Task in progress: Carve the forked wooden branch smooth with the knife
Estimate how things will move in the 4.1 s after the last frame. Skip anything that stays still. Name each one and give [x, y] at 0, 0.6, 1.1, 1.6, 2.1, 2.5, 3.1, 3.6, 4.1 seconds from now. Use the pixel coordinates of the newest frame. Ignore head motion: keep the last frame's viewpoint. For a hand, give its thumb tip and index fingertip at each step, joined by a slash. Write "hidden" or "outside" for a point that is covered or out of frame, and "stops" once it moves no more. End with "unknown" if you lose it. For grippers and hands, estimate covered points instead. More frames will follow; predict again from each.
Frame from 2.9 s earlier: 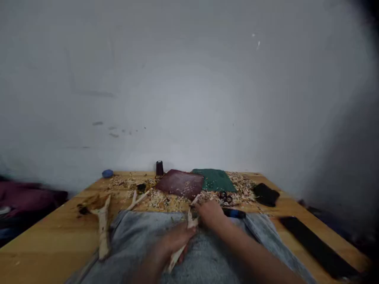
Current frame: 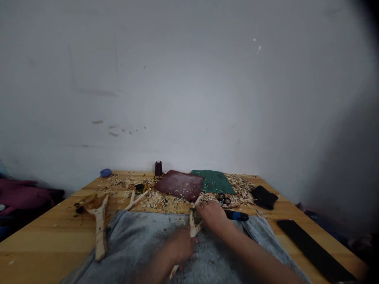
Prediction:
peeled forked wooden branch: [192, 234] [192, 231] [192, 228] [198, 230] [190, 228] [187, 233] [184, 235] [185, 236] hidden
knife with blue and black handle: [226, 214] [216, 211] [215, 206] [212, 216] [205, 212] [217, 215] [212, 217] [211, 216] [212, 212]
right hand: [203, 213]/[200, 210] [197, 211]/[196, 210] [208, 202]/[205, 198] [202, 210]/[200, 211] [198, 207]/[196, 204] [200, 208]/[194, 200] [198, 212]/[193, 209] [198, 213]/[192, 208] [200, 209]/[195, 206]

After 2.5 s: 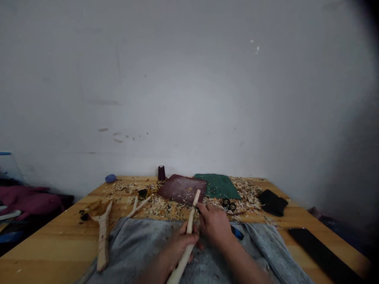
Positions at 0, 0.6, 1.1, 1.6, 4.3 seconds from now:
peeled forked wooden branch: [189, 241] [187, 243] [187, 244] hidden [195, 234]
knife with blue and black handle: [220, 222] [215, 224] [215, 224] [216, 219] [209, 216]
right hand: [202, 214]/[196, 206] [201, 219]/[196, 215] [200, 220]/[195, 214] [203, 216]/[198, 213] [203, 213]/[199, 201]

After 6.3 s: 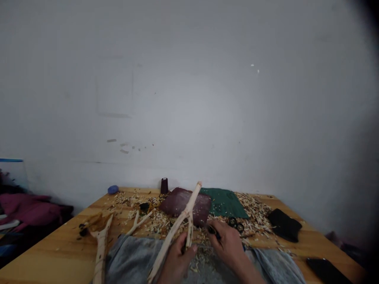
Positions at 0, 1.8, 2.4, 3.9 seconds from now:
peeled forked wooden branch: [186, 215] [191, 226] stops
knife with blue and black handle: [221, 240] [233, 235] [221, 242] [221, 240]
left hand: [198, 244]/[194, 240] [196, 254]/[196, 252] [198, 253]/[193, 261] [200, 254]/[193, 263]
right hand: [211, 232]/[206, 228] [222, 231]/[215, 225] [213, 238]/[205, 234] [211, 238]/[205, 233]

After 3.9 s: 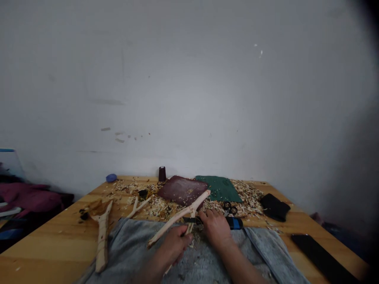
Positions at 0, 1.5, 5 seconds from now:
left hand: [195, 234]/[189, 241] [194, 236]/[188, 242] [194, 245]/[192, 247]

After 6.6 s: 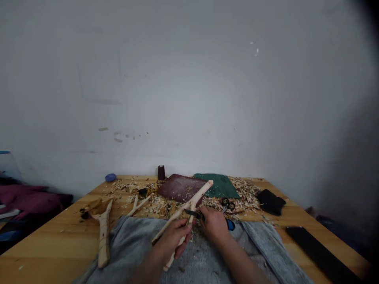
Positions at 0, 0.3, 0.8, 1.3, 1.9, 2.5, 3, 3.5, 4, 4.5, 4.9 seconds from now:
knife with blue and black handle: [211, 219] [212, 218] [213, 217] [214, 216] [212, 216] [211, 218] [213, 217] [212, 217] [211, 217] [217, 213] [212, 217]
left hand: [195, 223]/[197, 226] [194, 224]/[197, 225] [194, 221]/[197, 222] [192, 220]/[196, 220] [193, 222]/[198, 221] [193, 221]/[196, 221] [193, 221]/[196, 221] [191, 219]/[196, 219] [191, 220]/[196, 223] [191, 220]/[196, 226] [190, 219]/[195, 222]
right hand: [203, 218]/[201, 215] [204, 217]/[201, 214] [207, 214]/[203, 211] [206, 214]/[203, 210] [206, 214]/[202, 211] [202, 216]/[200, 214] [206, 214]/[203, 212] [204, 215]/[202, 212] [205, 215]/[201, 212] [211, 211]/[208, 207] [204, 216]/[201, 211]

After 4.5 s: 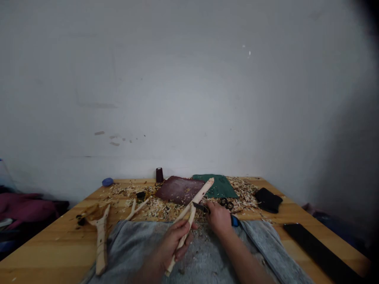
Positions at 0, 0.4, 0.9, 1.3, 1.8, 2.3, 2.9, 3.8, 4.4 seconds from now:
right hand: [210, 212]/[207, 207] [203, 217]/[199, 212] [205, 215]/[200, 211] [209, 213]/[205, 208] [206, 215]/[202, 212] [207, 215]/[204, 212] [204, 217]/[201, 214] [209, 213]/[205, 210] [206, 217]/[201, 212]

